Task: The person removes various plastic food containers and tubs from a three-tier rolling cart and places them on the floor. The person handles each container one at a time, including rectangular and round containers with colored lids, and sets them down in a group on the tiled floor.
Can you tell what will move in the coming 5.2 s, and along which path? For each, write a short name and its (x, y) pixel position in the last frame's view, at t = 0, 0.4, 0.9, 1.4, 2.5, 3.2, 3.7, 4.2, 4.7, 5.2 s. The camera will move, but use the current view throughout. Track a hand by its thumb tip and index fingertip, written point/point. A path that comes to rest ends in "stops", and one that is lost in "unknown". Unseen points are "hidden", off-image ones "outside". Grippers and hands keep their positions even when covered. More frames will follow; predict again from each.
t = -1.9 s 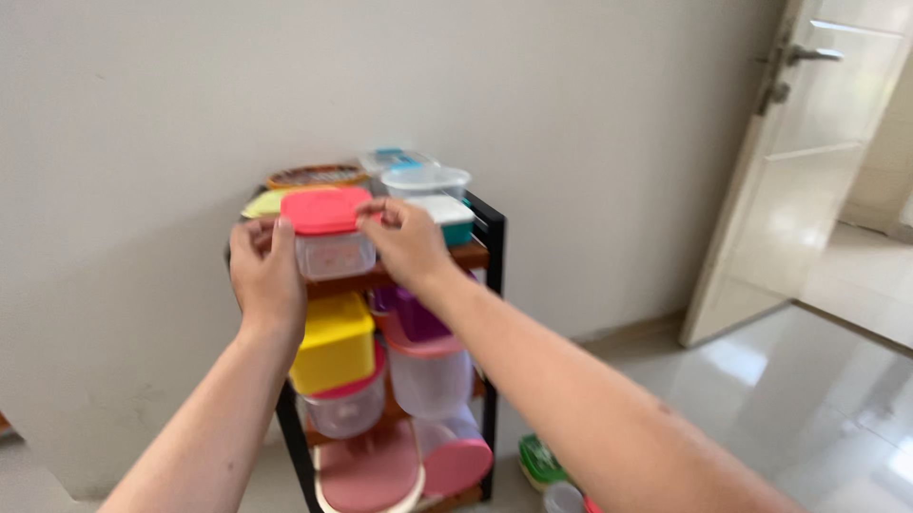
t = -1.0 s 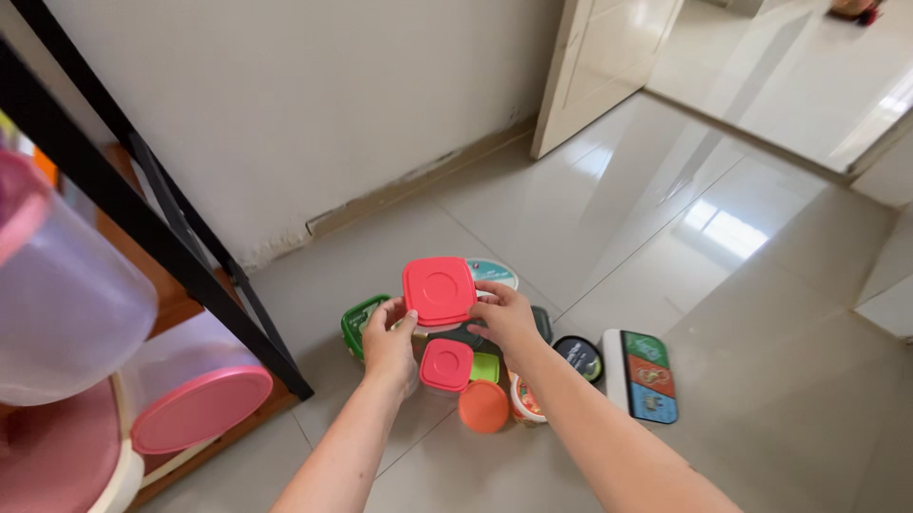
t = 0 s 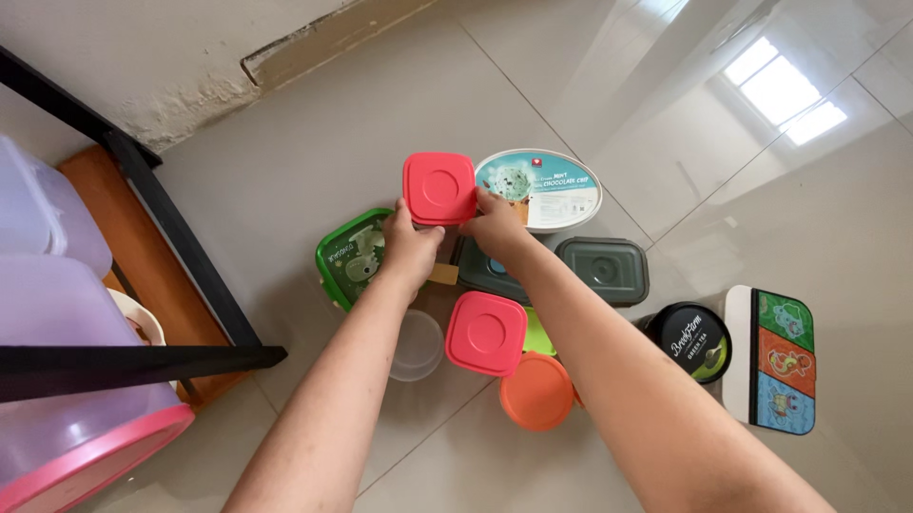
clear square container with red lid: (439, 190) (420, 196) stops
clear square container with pale yellow lid: hidden hidden hidden hidden hidden hidden hidden (768, 217) (640, 217) (654, 215)
left hand: (438, 231)/(403, 195) (416, 245)/(385, 209) (149, 193)/(134, 125) unknown
right hand: (462, 229)/(469, 189) (479, 241)/(477, 202) (233, 172)/(192, 79) unknown

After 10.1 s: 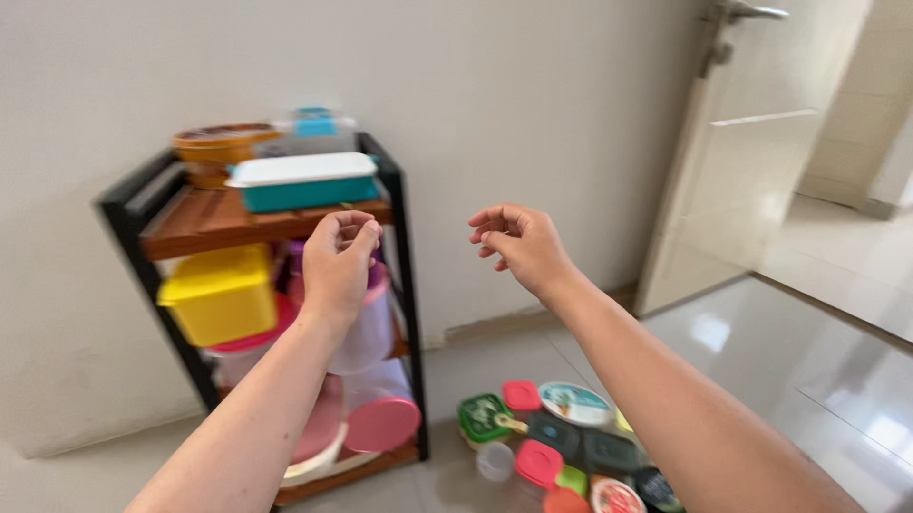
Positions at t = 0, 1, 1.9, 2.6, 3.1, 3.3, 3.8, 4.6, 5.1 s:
clear box with blue latches and handle: (311, 133) (333, 167) (218, 85) outside outside outside outside outside outside
left hand: (372, 226)/(370, 222) (313, 169)/(293, 156) (149, 105)/(148, 113) outside outside outside outside outside (163, 193)/(159, 197)
right hand: (490, 237)/(475, 228) (357, 159)/(364, 147) (259, 101)/(278, 104) outside outside outside outside outside (254, 190)/(257, 186)

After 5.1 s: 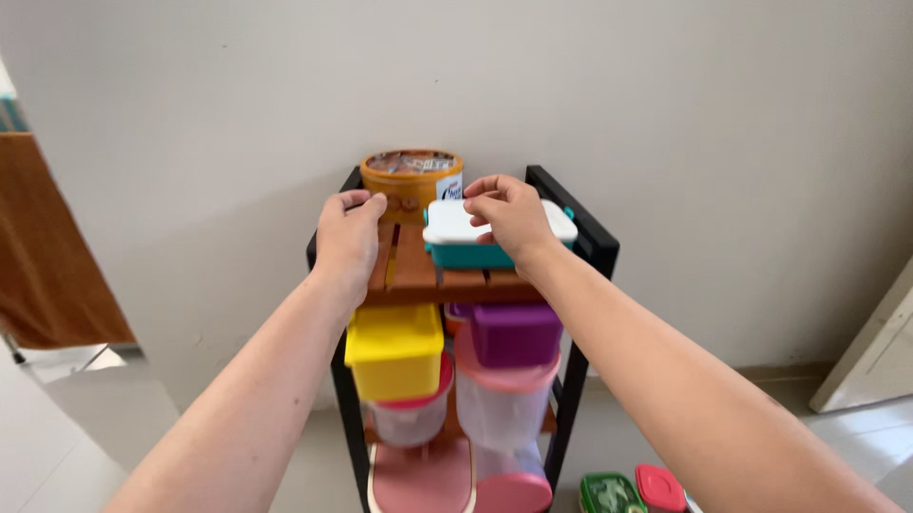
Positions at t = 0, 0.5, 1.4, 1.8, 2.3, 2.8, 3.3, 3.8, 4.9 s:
orange cookie tub: (412, 182) (416, 192) (390, 136) (162, 222) outside outside (263, 511) (244, 511) (244, 511)
left hand: (379, 197)/(367, 198) (387, 196)/(387, 212) (371, 154)/(324, 163) (91, 255)/(13, 257) outside outside outside outside (448, 246)/(406, 215)
right hand: (469, 206)/(468, 200) (459, 185)/(477, 184) (436, 143)/(448, 128) (217, 234)/(274, 184) outside/(262, 486) outside outside/(309, 505) outside (533, 264)/(566, 221)

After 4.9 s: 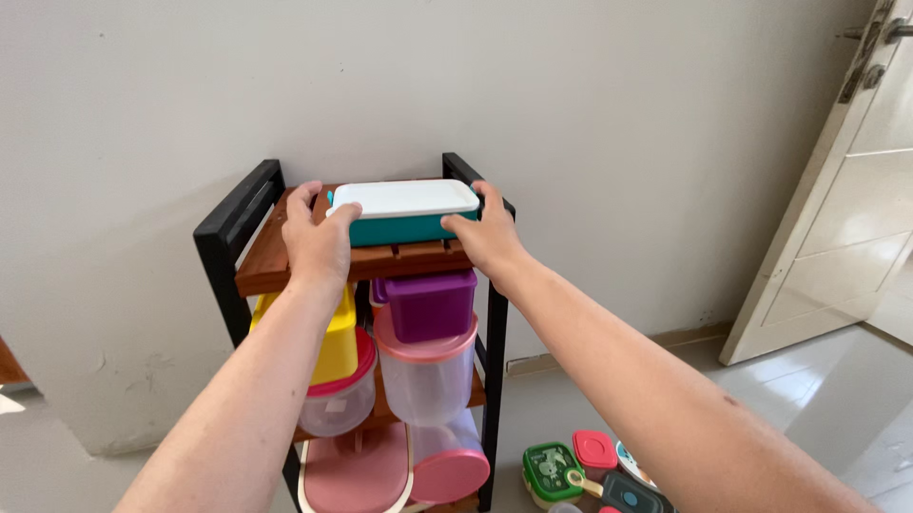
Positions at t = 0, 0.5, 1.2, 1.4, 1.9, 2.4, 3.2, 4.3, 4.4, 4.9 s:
teal lunch box with white lid: (405, 211) (408, 214) outside outside outside outside outside outside stops
left hand: (356, 209)/(314, 184) (364, 217)/(356, 214) outside outside outside outside outside outside outside (301, 318)/(282, 315)
right hand: (447, 223)/(479, 183) (451, 217)/(468, 202) (159, 240)/(227, 195) (92, 276)/(192, 207) (86, 314)/(142, 289) (77, 392)/(133, 348) outside outside outside (417, 331)/(417, 300)

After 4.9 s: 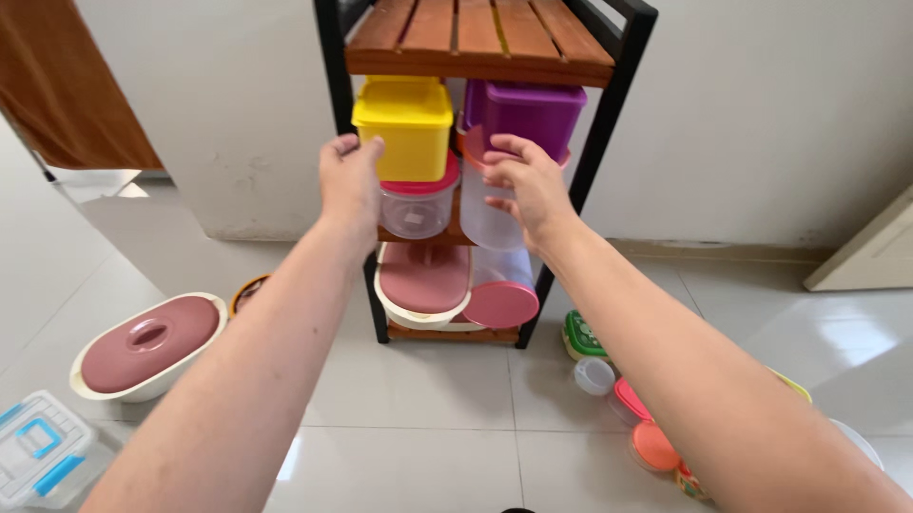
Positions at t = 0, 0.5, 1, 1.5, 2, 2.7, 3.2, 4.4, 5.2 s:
solid yellow square container: (405, 131) (409, 139) (413, 135) (304, 187) (249, 305) (324, 325) (322, 299) stops
purple square container: (532, 115) (532, 115) (532, 115) (532, 115) (532, 115) hidden hidden (527, 131) (406, 150)
left hand: (377, 137)/(358, 136) (371, 125)/(352, 131) (380, 126)/(364, 114) (264, 187)/(258, 183) (232, 322)/(223, 314) (315, 346)/(306, 332) (301, 334)/(290, 329) (506, 148)/(467, 109) (351, 130)/(349, 135)
right hand: (493, 171)/(497, 141) (440, 143)/(482, 106) (439, 139)/(443, 120) (340, 184)/(350, 189) (285, 320)/(293, 300) (337, 352)/(358, 333) (314, 343)/(328, 319) (553, 165)/(593, 120) (431, 171)/(462, 133)

